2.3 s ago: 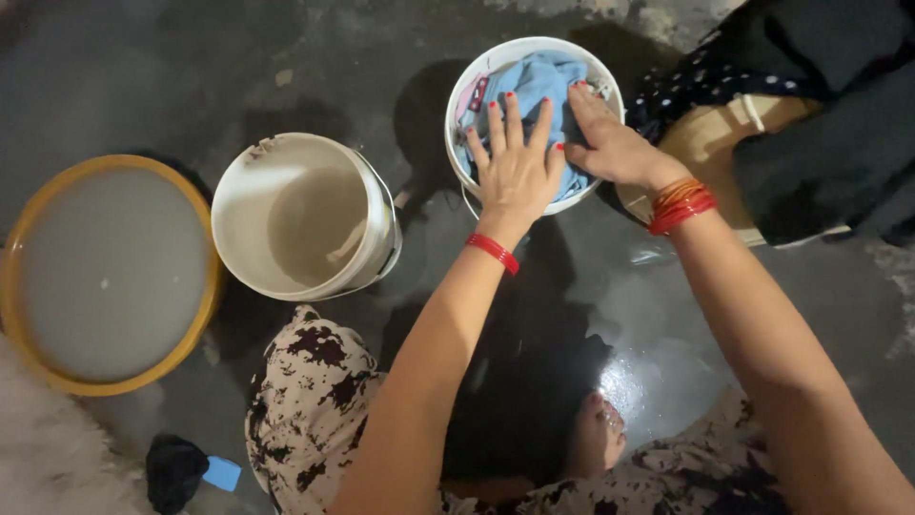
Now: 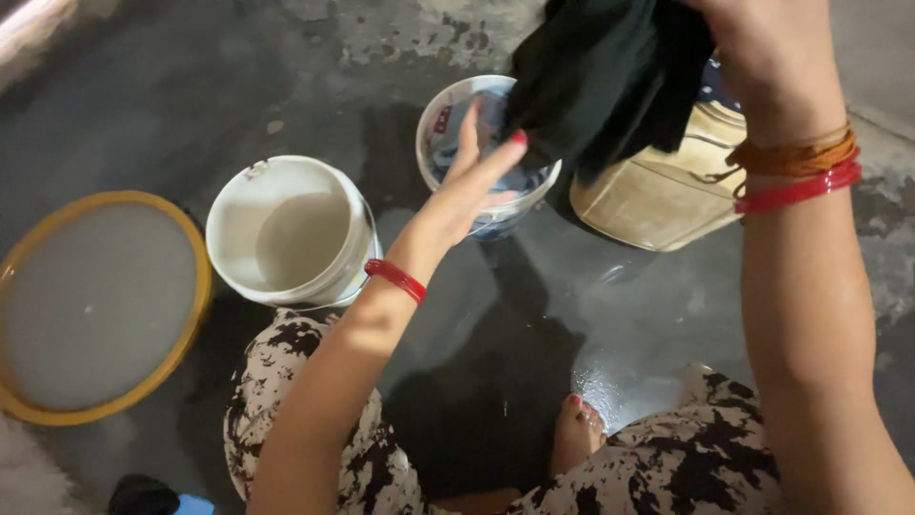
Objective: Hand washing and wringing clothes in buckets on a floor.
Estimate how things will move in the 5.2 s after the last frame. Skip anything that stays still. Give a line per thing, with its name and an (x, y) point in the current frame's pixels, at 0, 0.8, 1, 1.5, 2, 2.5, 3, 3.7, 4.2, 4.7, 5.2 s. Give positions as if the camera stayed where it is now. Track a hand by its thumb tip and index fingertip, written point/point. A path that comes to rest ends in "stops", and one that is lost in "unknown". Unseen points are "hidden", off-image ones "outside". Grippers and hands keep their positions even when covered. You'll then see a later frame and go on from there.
black garment with white stripes: hidden (392, 188) (403, 185) (288, 208) (469, 141) (351, 211) (355, 212) (397, 249) (393, 273) (435, 263) (432, 261)
left hand: (511, 145)/(479, 103) (399, 147)/(397, 116) (401, 158)/(404, 127) (227, 147)/(245, 133) (392, 172)/(425, 186) (372, 211)/(404, 191) (399, 184)/(421, 209) (454, 208)/(474, 214) (444, 213)/(488, 244) (510, 270)/(500, 243) (500, 243)/(488, 241)

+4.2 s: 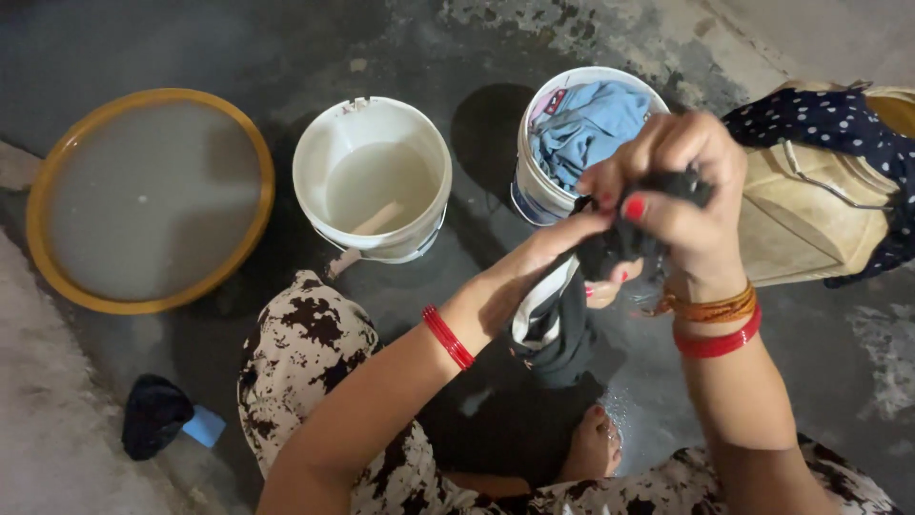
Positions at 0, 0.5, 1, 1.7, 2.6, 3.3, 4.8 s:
black garment with white stripes: (589, 265) (591, 259) (572, 253) (568, 253) (564, 243) (649, 97) (619, 106)
left hand: (599, 208)/(630, 252) (620, 281)/(609, 250) (606, 250)/(587, 243) (599, 247)/(577, 241) (595, 244)/(576, 219) (612, 137)/(618, 82) (616, 157)/(583, 103)
right hand: (627, 214)/(662, 189) (583, 186)/(590, 206) (549, 163)/(564, 209) (537, 170)/(551, 212) (545, 169)/(551, 203) (687, 88)/(697, 74) (667, 127)/(686, 70)

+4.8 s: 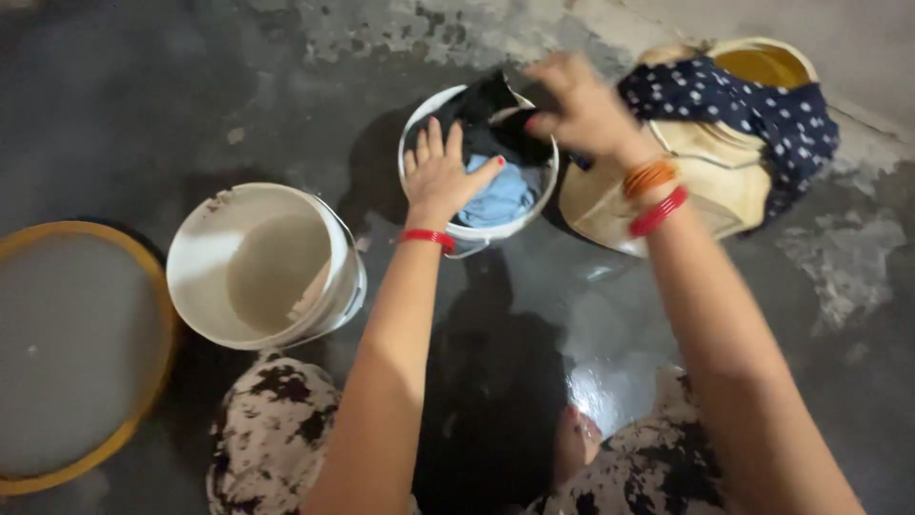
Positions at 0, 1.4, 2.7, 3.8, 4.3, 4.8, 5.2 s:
black garment with white stripes: (486, 117) (463, 128) stops
navy polka-dot garment: (743, 112) (708, 86) (374, 335) (419, 343) (423, 399) (423, 386) (447, 368)
left hand: (502, 167)/(455, 121) (523, 268)/(500, 207) (357, 278)/(382, 272) (385, 307)/(444, 344) (391, 316)/(433, 347) (453, 351)/(450, 339) (464, 310)/(458, 302)
right hand: (538, 125)/(535, 66) (808, 10)/outside (317, 343)/(298, 271) (410, 225)/(350, 237) (377, 368)/(387, 344) (383, 327)/(339, 330) (352, 301)/(392, 298)

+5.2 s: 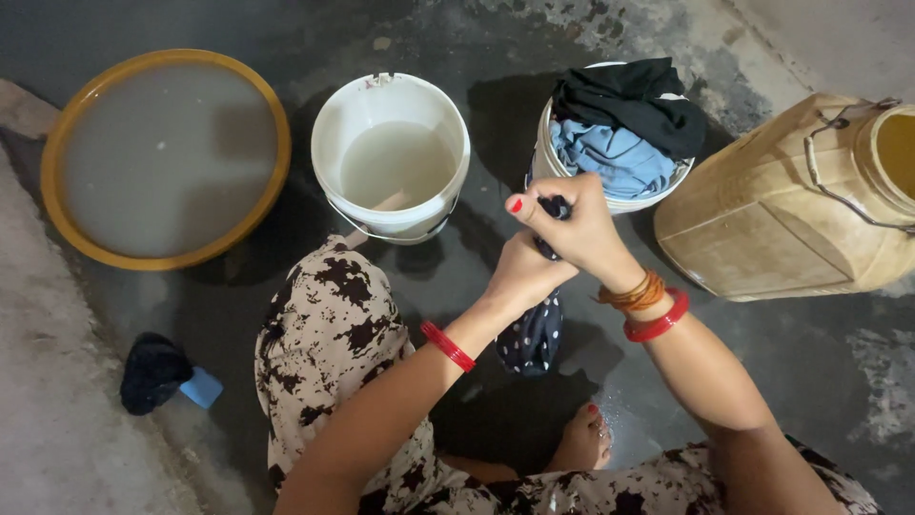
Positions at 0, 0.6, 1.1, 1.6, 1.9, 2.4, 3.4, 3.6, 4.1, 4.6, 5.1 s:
navy polka-dot garment: (533, 308) (538, 309) (539, 308) (509, 166) (457, 156) (449, 158) (644, 129) (655, 132) (663, 120) stops
yellowish plastic jerrycan: (793, 200) (793, 200) (793, 200) (793, 200) (793, 200) (793, 200) (793, 200) (793, 200) (793, 200) (793, 200) (809, 211)
left hand: (582, 257)/(572, 251) (571, 250)/(559, 250) (566, 247)/(550, 253) (527, 190)/(518, 174) (485, 173)/(480, 174) (481, 177)/(473, 188) (616, 177)/(641, 91) (606, 184)/(622, 105) (599, 190)/(618, 116) (596, 189)/(611, 114) (594, 195)/(608, 118)
right hand: (512, 203)/(534, 218) (499, 197)/(509, 201) (495, 203)/(510, 212) (548, 167)/(565, 103) (480, 233)/(489, 186) (486, 227)/(495, 196) (625, 139)/(652, 104) (665, 137)/(704, 97) (659, 166)/(662, 162) (648, 164)/(659, 163) (792, 233)/(860, 219)

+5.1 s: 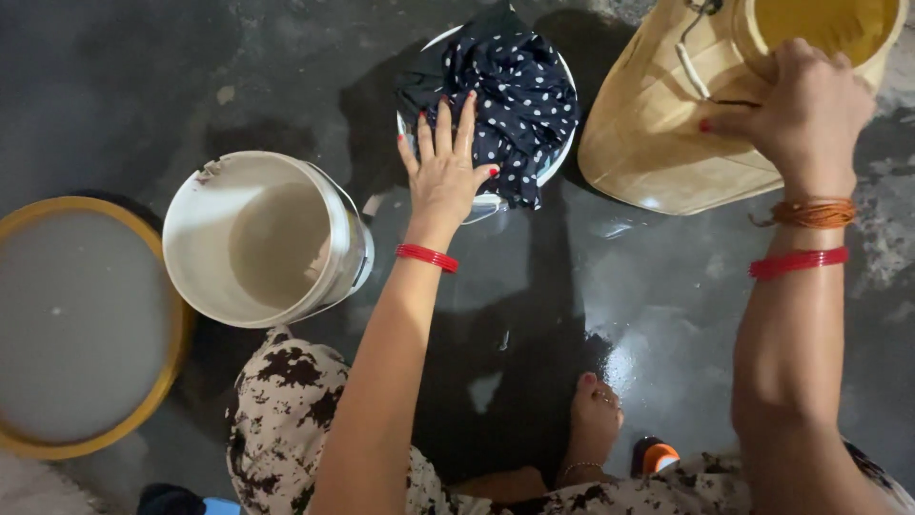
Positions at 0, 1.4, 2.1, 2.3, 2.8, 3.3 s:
navy polka-dot garment: (515, 103) (515, 103) (492, 117) (488, 73) outside hidden
yellowish plastic jerrycan: (722, 100) hidden outside outside hidden hidden
white and blue laundry bucket: (486, 120) (486, 120) (481, 135) (487, 93) (519, 31) (483, 94)
white bucket with chipped rim: (265, 239) (265, 239) (265, 239) (265, 239) (265, 239) (248, 259)
left hand: (497, 175)/(471, 96) (504, 191)/(473, 112) (481, 184)/(395, 179) (473, 146)/(404, 135) (415, 239)/(416, 240) (295, 278)/(308, 265)

